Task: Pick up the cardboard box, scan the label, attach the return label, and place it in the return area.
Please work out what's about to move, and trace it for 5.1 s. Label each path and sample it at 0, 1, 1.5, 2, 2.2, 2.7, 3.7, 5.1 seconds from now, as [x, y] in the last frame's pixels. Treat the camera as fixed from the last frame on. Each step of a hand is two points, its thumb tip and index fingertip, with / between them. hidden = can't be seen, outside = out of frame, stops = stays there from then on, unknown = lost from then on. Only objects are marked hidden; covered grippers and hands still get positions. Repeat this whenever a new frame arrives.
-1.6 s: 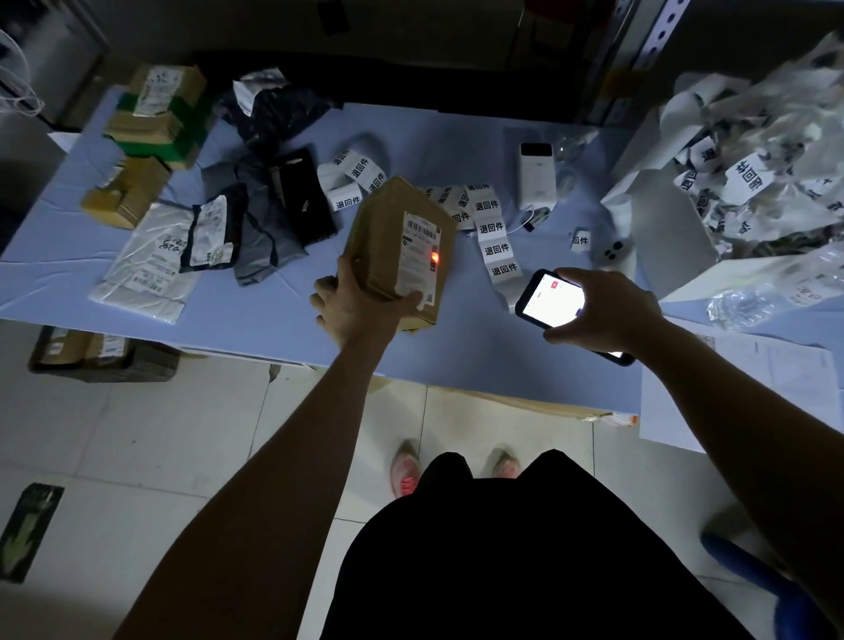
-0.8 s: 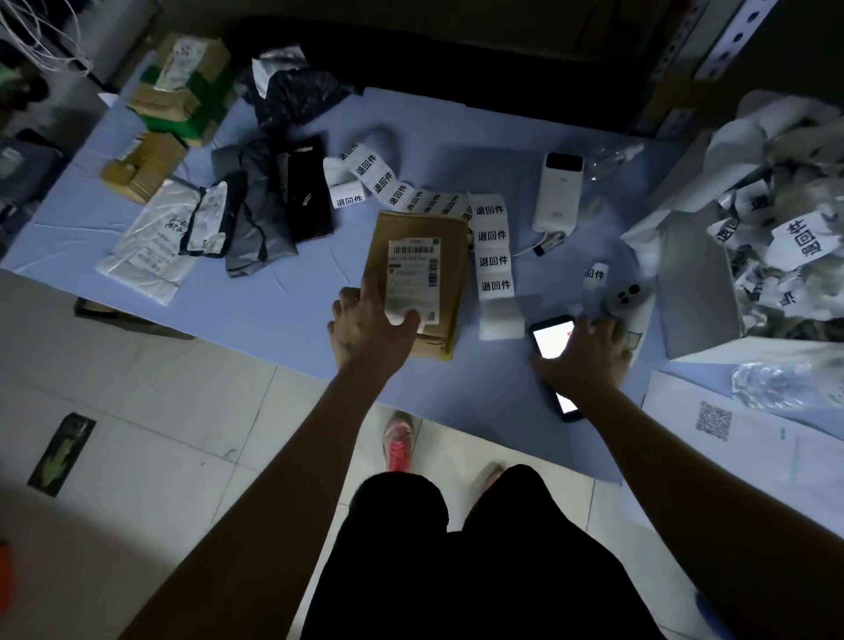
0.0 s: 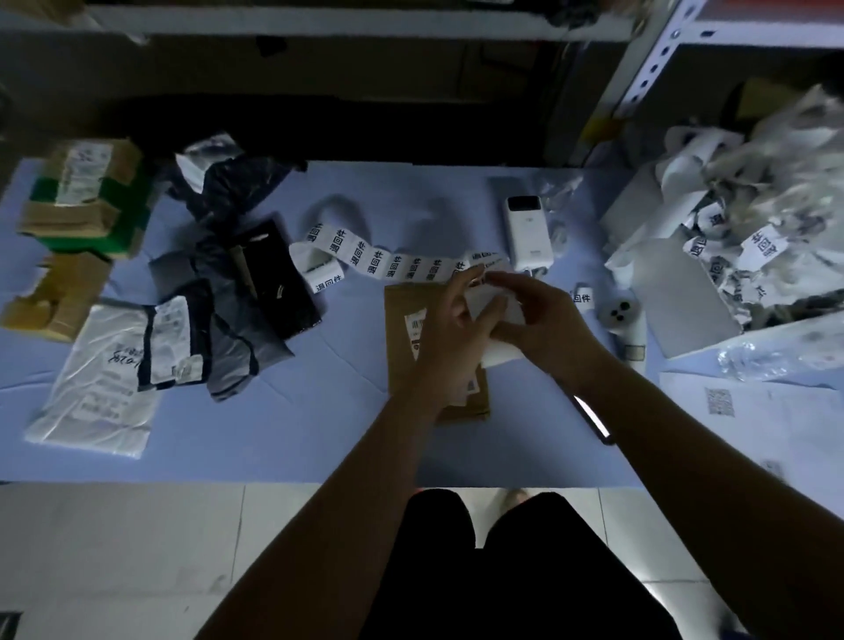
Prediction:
plain brown cardboard box: [429, 350] [429, 350] [429, 350] [429, 350] [429, 350] [429, 350] [307, 447] outside
strip of return labels: [433, 269] [440, 276] [456, 250] [437, 250] stops
white return label sticker: hidden hidden hidden [483, 361] [469, 372] [424, 390] [302, 440] outside
white return label sticker: hidden hidden [521, 282] [515, 303] stops
left hand: [500, 299]/[496, 270] [500, 321]/[502, 319] [525, 328]/[511, 332] [484, 373]/[461, 353] [460, 377]/[455, 361] [434, 337]/[429, 329] [260, 509]/[259, 487] outside
right hand: [482, 326]/[486, 278] [555, 371]/[545, 327] [552, 330]/[544, 335] [512, 369]/[520, 348] [491, 383]/[501, 372] [448, 334]/[441, 334] [355, 477]/[341, 449] outside

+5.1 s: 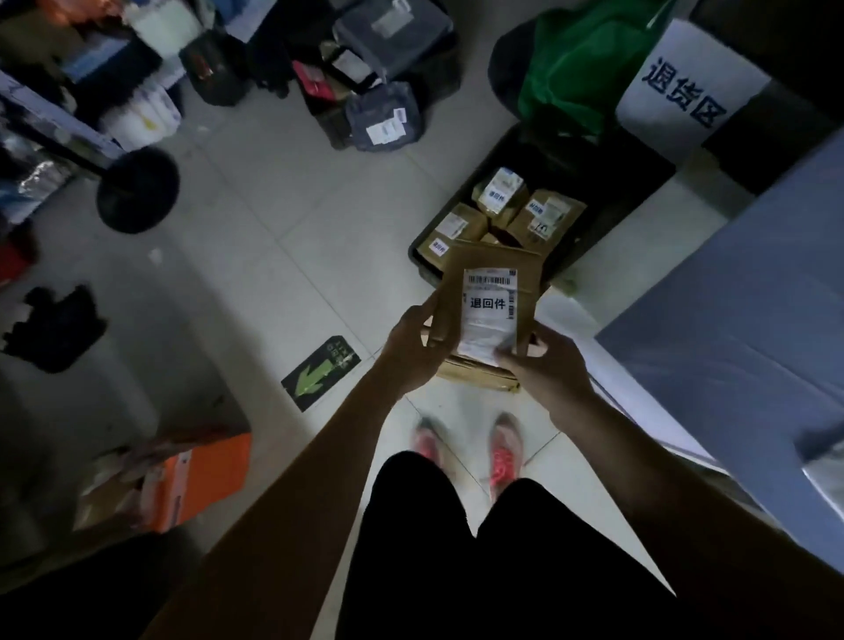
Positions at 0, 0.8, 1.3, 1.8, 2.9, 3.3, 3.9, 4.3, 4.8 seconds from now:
plain brown cardboard box: [485, 314] [500, 249] [488, 263] stops
white return label sticker: [488, 303] [501, 242] [501, 255] [501, 255] [501, 255] [501, 255] [501, 255] hidden hidden
left hand: [457, 337]/[436, 292] [480, 255]/[483, 230] [482, 232]/[486, 207] [573, 85]/[600, 13] outside outside outside outside outside
right hand: [493, 350]/[506, 337] [492, 258]/[509, 260] [506, 255]/[525, 248] [648, 115]/[691, 69] outside outside outside outside outside

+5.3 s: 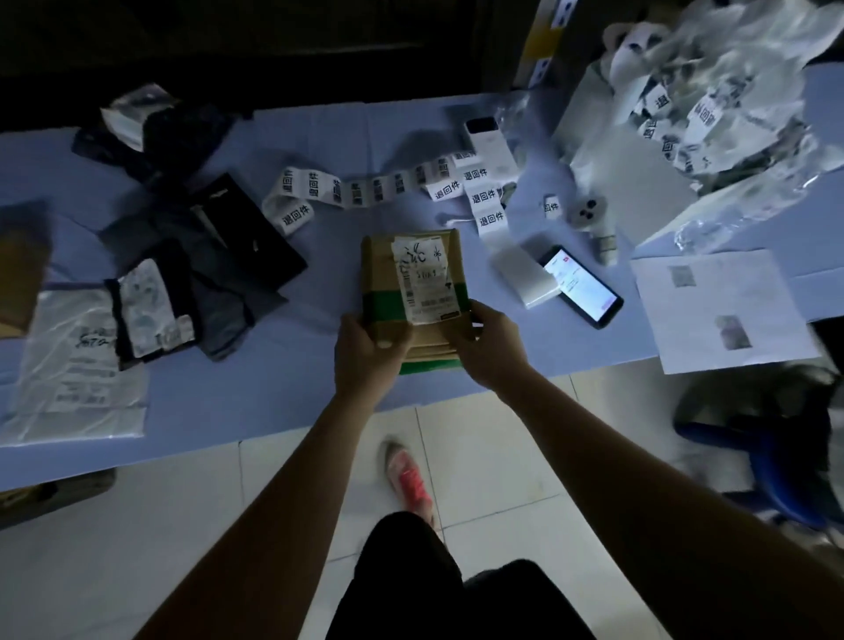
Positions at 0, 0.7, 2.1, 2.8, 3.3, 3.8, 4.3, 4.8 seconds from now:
cardboard box with green tape: [415, 297] [441, 285] [407, 293] [421, 286] stops
black handheld scanner phone: [580, 286] [575, 279] [555, 291] [571, 281] [594, 283] stops
white return label sticker: [492, 219] [492, 219] [492, 219] [492, 219] [492, 219] [492, 219] [496, 219] [465, 227]
left hand: [413, 327]/[376, 323] [445, 319]/[402, 299] [415, 326]/[363, 307] [431, 317]/[380, 297] [434, 306]/[385, 306] [464, 266]/[434, 250] [459, 236]/[448, 224] [464, 237]/[463, 223]
right hand: [449, 323]/[450, 314] [554, 291]/[572, 254] [540, 321]/[533, 262] [557, 314]/[552, 250] [569, 288]/[602, 258] [533, 254]/[542, 222] [505, 258]/[505, 218] [489, 269]/[487, 259]

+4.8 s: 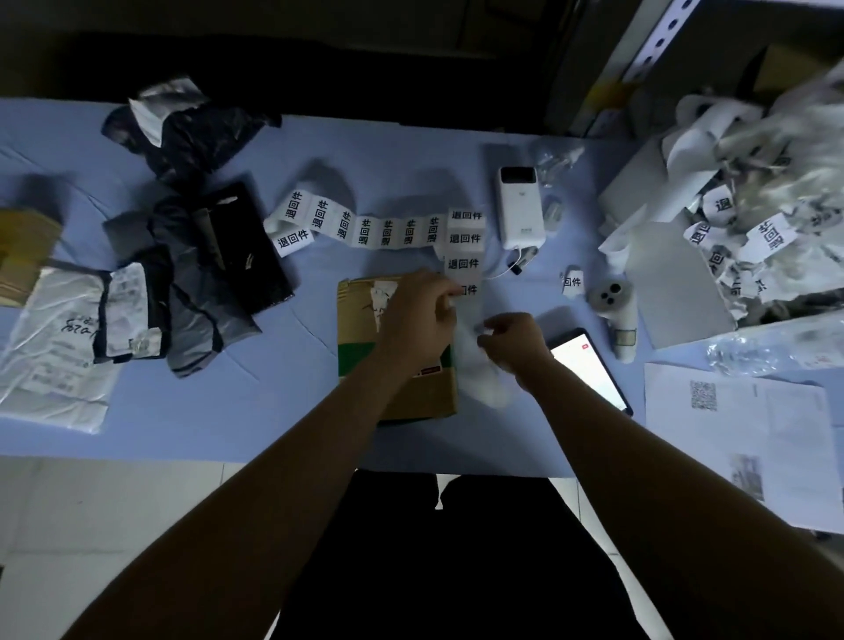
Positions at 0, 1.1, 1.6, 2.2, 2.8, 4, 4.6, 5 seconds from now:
strip of return labels: [415, 232] [420, 265] [424, 265] [421, 262] [417, 263] [398, 244] stops
white return label sticker: [464, 290] hidden hidden hidden [494, 327] hidden [385, 309] [374, 316]
left hand: [450, 311]/[455, 294] [502, 351]/[500, 338] [512, 355]/[505, 344] [500, 339]/[503, 333] [484, 337]/[490, 329] [425, 312]/[409, 301] [369, 314]/[359, 296] [368, 323]/[369, 309]
right hand: [480, 340]/[483, 325] [514, 358]/[514, 357] [536, 362]/[537, 365] [511, 338]/[523, 333] [510, 329]/[506, 325] [453, 299]/[472, 286] [401, 316]/[422, 314] [383, 316]/[378, 315]

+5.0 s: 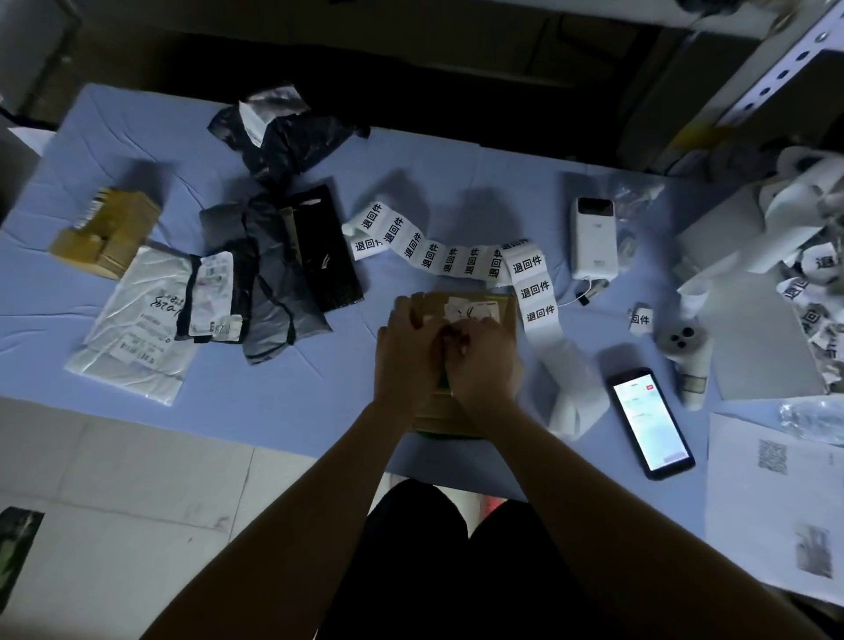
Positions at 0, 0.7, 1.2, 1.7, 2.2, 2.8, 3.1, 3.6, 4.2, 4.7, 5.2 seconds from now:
cardboard box with green tape: [459, 362] [453, 375] [190, 450] outside outside [25, 266] [75, 277] [72, 285] stops
small yellow-taped box: [105, 232] [105, 232] [105, 232] [105, 232] [105, 232] [105, 232] [105, 232] [105, 232] [105, 232] [105, 232] [100, 215]
white return label sticker: [451, 332] [431, 341] [134, 407] outside outside [12, 255] [66, 261] [7, 257] hidden hidden hidden
left hand: [438, 338]/[442, 324] [427, 383]/[412, 355] [143, 473]/[89, 432] outside outside [8, 295]/[13, 273] [61, 289]/[62, 274] [4, 273]/[6, 251] outside outside [76, 239]/[75, 239]
right hand: [454, 332]/[448, 330] [471, 380]/[485, 362] [202, 476]/[232, 419] outside outside [13, 282]/[45, 261] [63, 287]/[87, 274] [20, 282]/[32, 266] outside outside/[12, 260] [80, 244]/[104, 232]

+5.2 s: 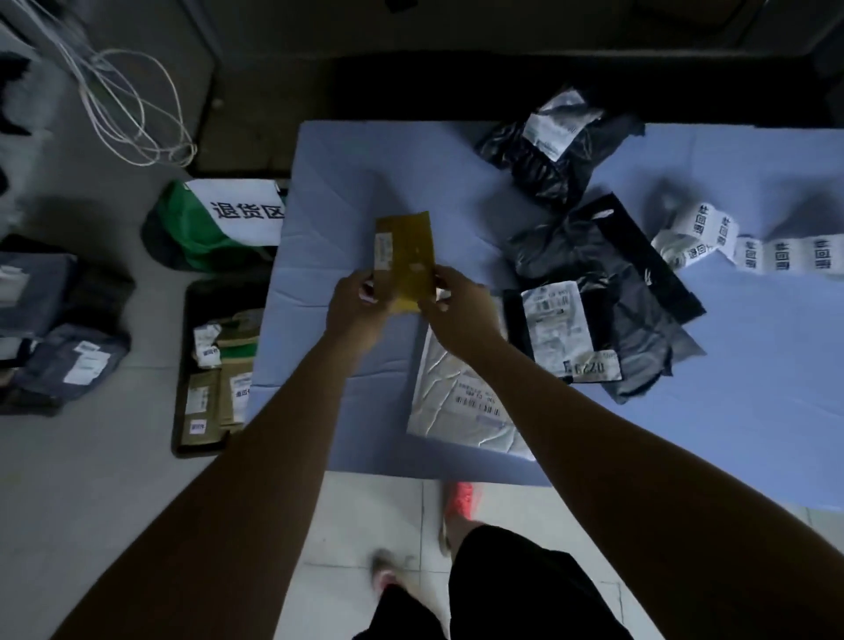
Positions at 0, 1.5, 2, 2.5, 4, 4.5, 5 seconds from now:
small yellow-taped box: [404, 260] outside outside outside outside outside outside
left hand: [393, 290]/[389, 289] outside outside outside outside outside outside
right hand: [420, 294]/[427, 278] outside outside outside outside outside outside

